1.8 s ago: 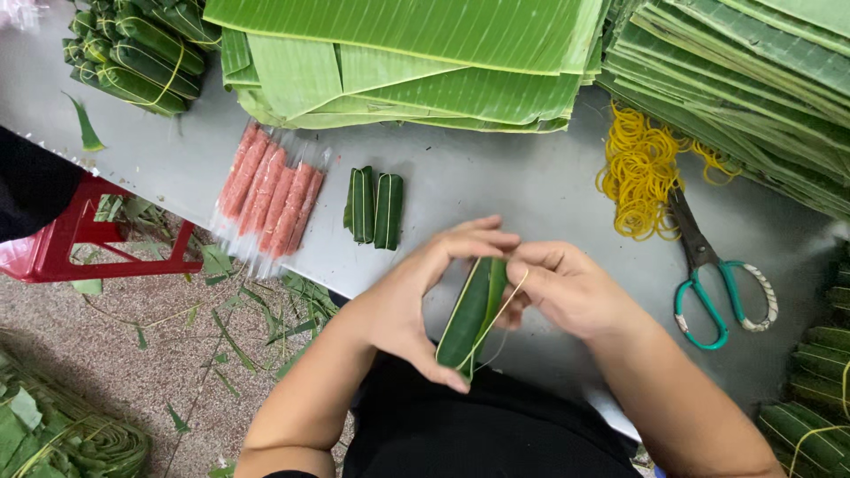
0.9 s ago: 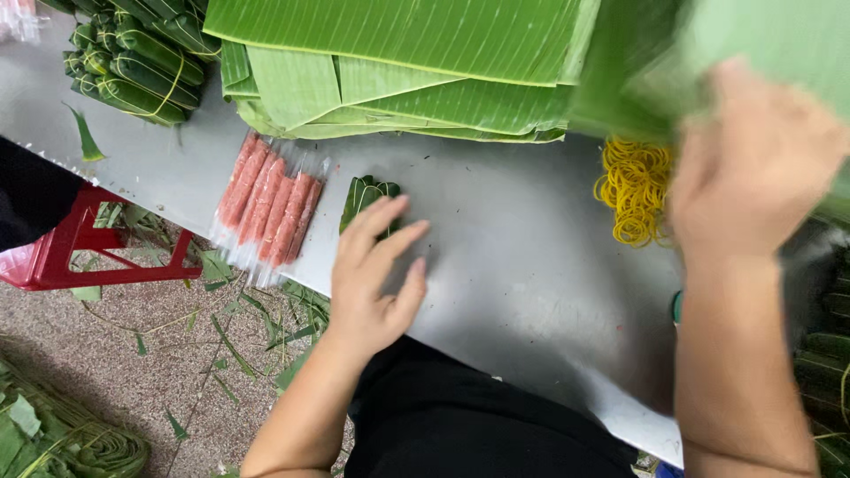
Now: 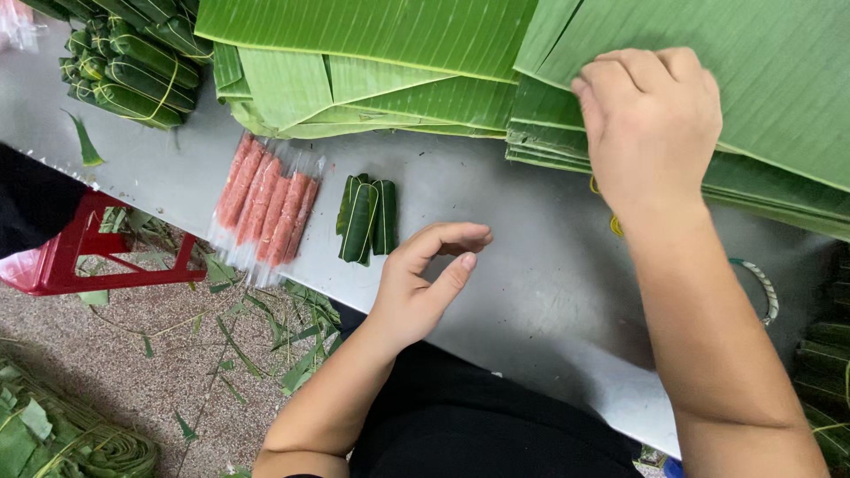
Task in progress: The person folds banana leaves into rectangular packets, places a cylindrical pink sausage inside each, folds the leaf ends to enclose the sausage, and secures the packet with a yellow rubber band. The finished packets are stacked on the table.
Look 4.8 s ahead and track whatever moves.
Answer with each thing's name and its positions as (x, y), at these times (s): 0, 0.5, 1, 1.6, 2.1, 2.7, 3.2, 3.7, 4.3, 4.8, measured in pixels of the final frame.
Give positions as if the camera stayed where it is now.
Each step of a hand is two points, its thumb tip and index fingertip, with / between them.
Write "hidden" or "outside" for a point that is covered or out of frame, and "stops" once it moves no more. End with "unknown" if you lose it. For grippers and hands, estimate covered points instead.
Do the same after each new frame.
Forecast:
pale green banana leaf sheet: (711, 73) (638, 96) (646, 120) (554, 151) (320, 150) (357, 177) (477, 255) (453, 327) stops
bunch of narrow banana leaf strips: hidden hidden (343, 148) (431, 300) (377, 250) (398, 271) (356, 249) (311, 226) (431, 231) (434, 223)
left hand: (472, 258)/(482, 232) (416, 209)/(442, 162) (364, 177)/(386, 184) (436, 204)/(451, 193) (318, 181)/(330, 165) (328, 191)/(339, 170) (447, 254)/(425, 213) (310, 210)/(341, 201) (443, 251)/(451, 218) (445, 235)/(468, 214)
right hand: (574, 104)/(590, 81) (537, 200)/(532, 192) (602, 209)/(580, 198) (561, 218)/(530, 224) (594, 249)/(583, 291) (663, 210)/(635, 271) (725, 275)/(709, 305) (513, 262)/(503, 271) (514, 255)/(501, 219) (811, 130)/(806, 118)

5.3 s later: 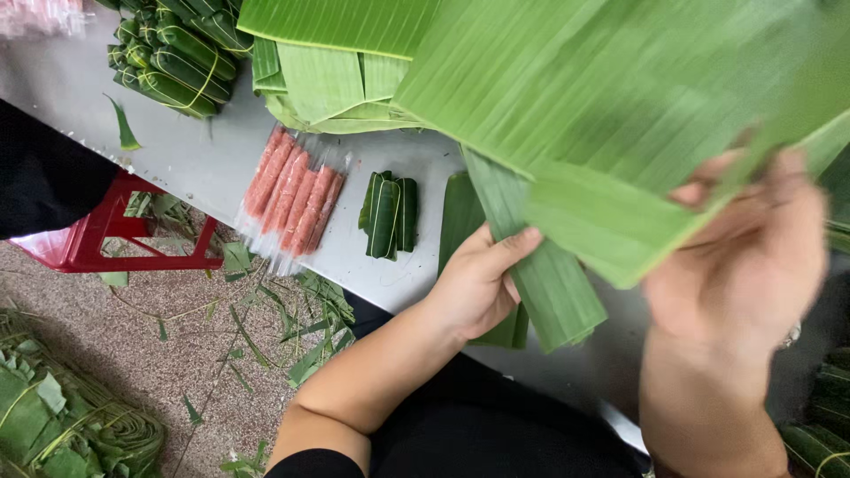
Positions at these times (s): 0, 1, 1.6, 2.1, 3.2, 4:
bunch of narrow banana leaf strips: (534, 246) (387, 193) hidden hidden (376, 181) (413, 249)
large banana leaf sheet: (624, 93) hidden (649, 65) stops
bright green banana leaf piece: hidden (631, 140) (513, 202) (482, 204) (505, 256) (505, 256)
left hand: (523, 225)/(554, 201) (369, 195)/(408, 183) (412, 214)/(414, 187) (428, 238)/(424, 209) (427, 231)/(415, 201) (434, 249)/(443, 228)
right hand: (766, 177)/(734, 173) (598, 256)/(583, 248) (575, 275)/(564, 299) (525, 310)/(527, 280) (622, 306)/(616, 339) (391, 430)/(374, 402)

